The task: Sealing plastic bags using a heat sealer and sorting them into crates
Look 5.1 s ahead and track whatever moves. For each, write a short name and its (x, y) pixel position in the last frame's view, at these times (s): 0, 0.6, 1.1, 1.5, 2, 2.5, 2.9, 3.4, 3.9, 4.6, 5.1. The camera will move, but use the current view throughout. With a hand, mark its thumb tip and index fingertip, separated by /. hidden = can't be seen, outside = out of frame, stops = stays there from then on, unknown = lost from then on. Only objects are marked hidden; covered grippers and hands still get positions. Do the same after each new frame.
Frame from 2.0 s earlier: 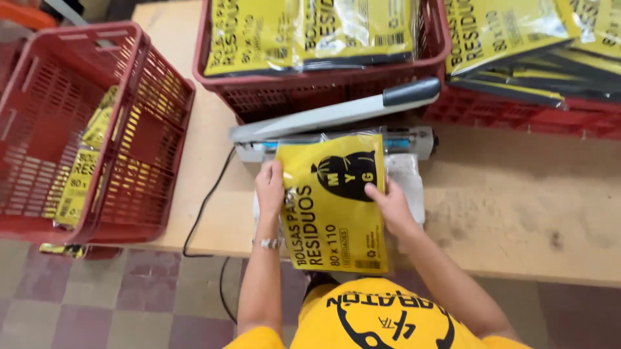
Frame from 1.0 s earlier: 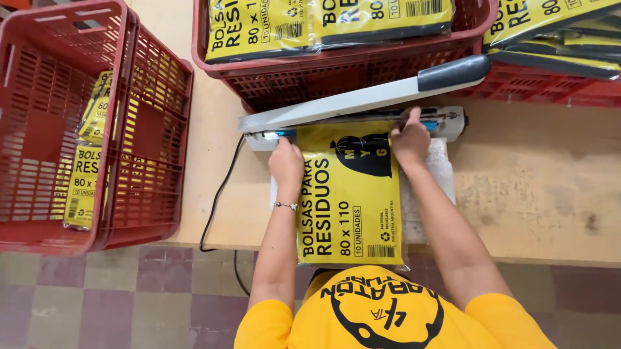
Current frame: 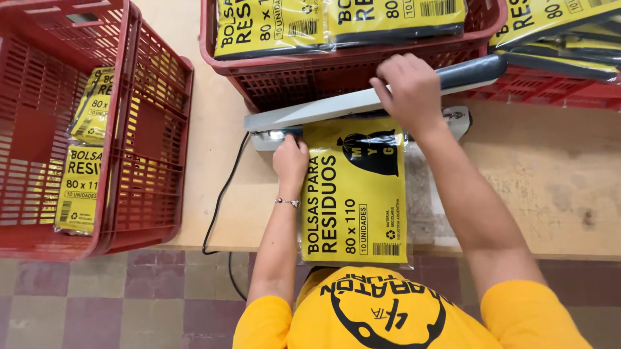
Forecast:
yellow pack of waste bags: (353, 190) (354, 197) (353, 189) (355, 188) (354, 189) (357, 199) (359, 196) (389, 186) (473, 180) outside hidden
grey heat sealer lever with black handle: (376, 97) (363, 119) (363, 122) (365, 123) (366, 125) (370, 124) (381, 98) (362, 103) stops
left hand: (298, 141)/(298, 146) (303, 145)/(299, 149) (326, 170)/(303, 164) (326, 168)/(303, 163) (327, 169)/(306, 165) (330, 174)/(311, 167) (325, 172)/(312, 166) (354, 181)/(343, 164) (383, 138)/(382, 140) (333, 192)/(337, 198) (165, 181)/(161, 181)
right hand: (370, 76)/(379, 77) (362, 106)/(382, 108) (361, 111)/(379, 105) (361, 112)/(379, 105) (362, 113)/(381, 107) (366, 111)/(385, 109) (379, 116)/(379, 99) (411, 204)/(418, 192) (491, 199)/(497, 188) outside (428, 1)/outside

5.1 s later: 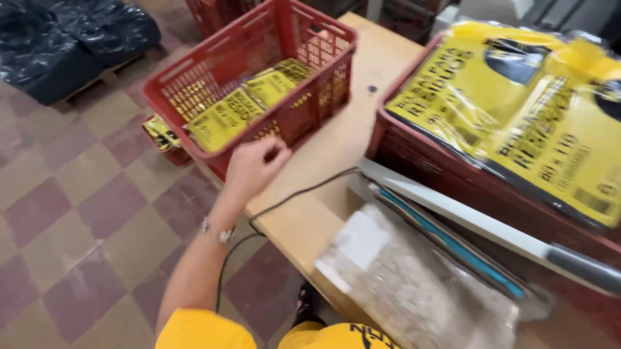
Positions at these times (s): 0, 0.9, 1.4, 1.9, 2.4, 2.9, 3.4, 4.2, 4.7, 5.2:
yellow pack of waste bags: (275, 85) (300, 107) (292, 104) (268, 42) (341, 164) (408, 296) (396, 303) (396, 297) (397, 295) (394, 301)
grey heat sealer lever with black handle: (485, 228) (485, 228) (485, 228) (485, 228) (485, 228) (485, 228) (485, 228) (485, 228) (483, 239) (447, 240)
left hand: (289, 155)/(286, 153) (278, 93)/(269, 85) (266, 92)/(255, 93) (263, 38)/(263, 38) (290, 213)/(287, 192) (354, 287)/(361, 263) (389, 239)/(389, 241) (386, 221)/(378, 223) stops

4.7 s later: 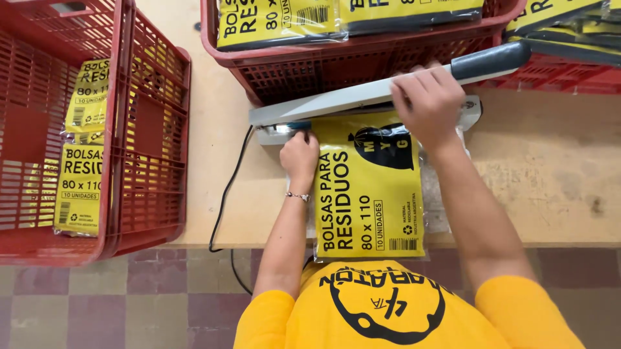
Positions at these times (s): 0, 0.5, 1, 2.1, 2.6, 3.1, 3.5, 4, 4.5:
yellow pack of waste bags: (367, 184) (369, 191) (370, 195) (371, 198) (371, 196) (370, 187) (372, 178) (389, 175) (367, 153)
grey heat sealer lever with black handle: (390, 89) (369, 111) (371, 114) (370, 124) (378, 110) (370, 93) stops
left hand: (310, 135)/(308, 144) (313, 137)/(311, 146) (321, 157)/(316, 163) (330, 168)/(316, 170) (337, 172)/(316, 166) (334, 185)/(328, 177) (328, 165)/(322, 153) (318, 140)/(317, 141) (252, 150)/(256, 145)
right hand: (392, 80)/(394, 87) (362, 97)/(376, 96) (361, 102)/(377, 97) (363, 102)/(380, 98) (370, 81)/(376, 81) (416, 171)/(433, 149) (414, 197)/(416, 184) (436, 198)/(440, 184) (439, 169)/(434, 151)

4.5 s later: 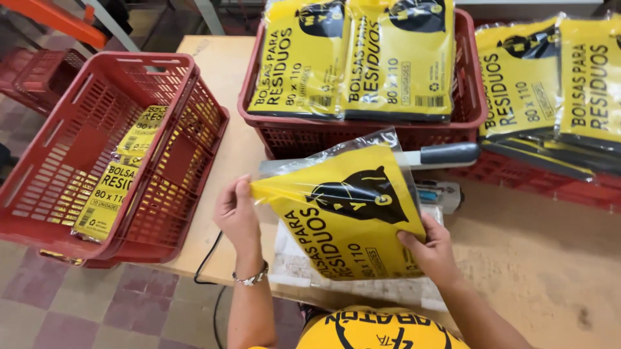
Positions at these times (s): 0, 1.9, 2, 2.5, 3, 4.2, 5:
yellow pack of waste bags: (347, 211) (295, 63) stops
yellow pack of waste bags: (107, 201) (144, 207) (134, 184) (244, 170) (360, 252) stops
grey heat sealer lever with black handle: (374, 161) (374, 161) (374, 161) (374, 161) (374, 161) (374, 161) (370, 179)
left hand: (242, 184)/(247, 181) (124, 179)/(130, 167) (84, 169)/(80, 154) (155, 179)/(136, 178) (315, 202)/(317, 210) (311, 191)/(308, 197) (317, 198)/(315, 207)
right hand: (400, 232)/(399, 217) (346, 159)/(344, 155) (322, 179)/(317, 169) (275, 196)/(285, 168) (407, 219)/(405, 213) (377, 174)/(373, 172) (355, 168)/(374, 170)

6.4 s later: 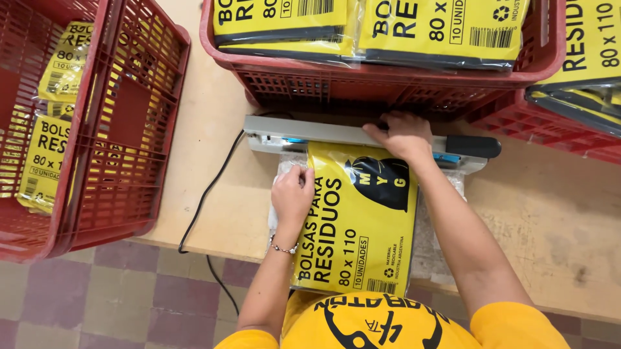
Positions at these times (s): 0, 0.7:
left hand: (312, 171)/(309, 181) (333, 185)/(309, 174)

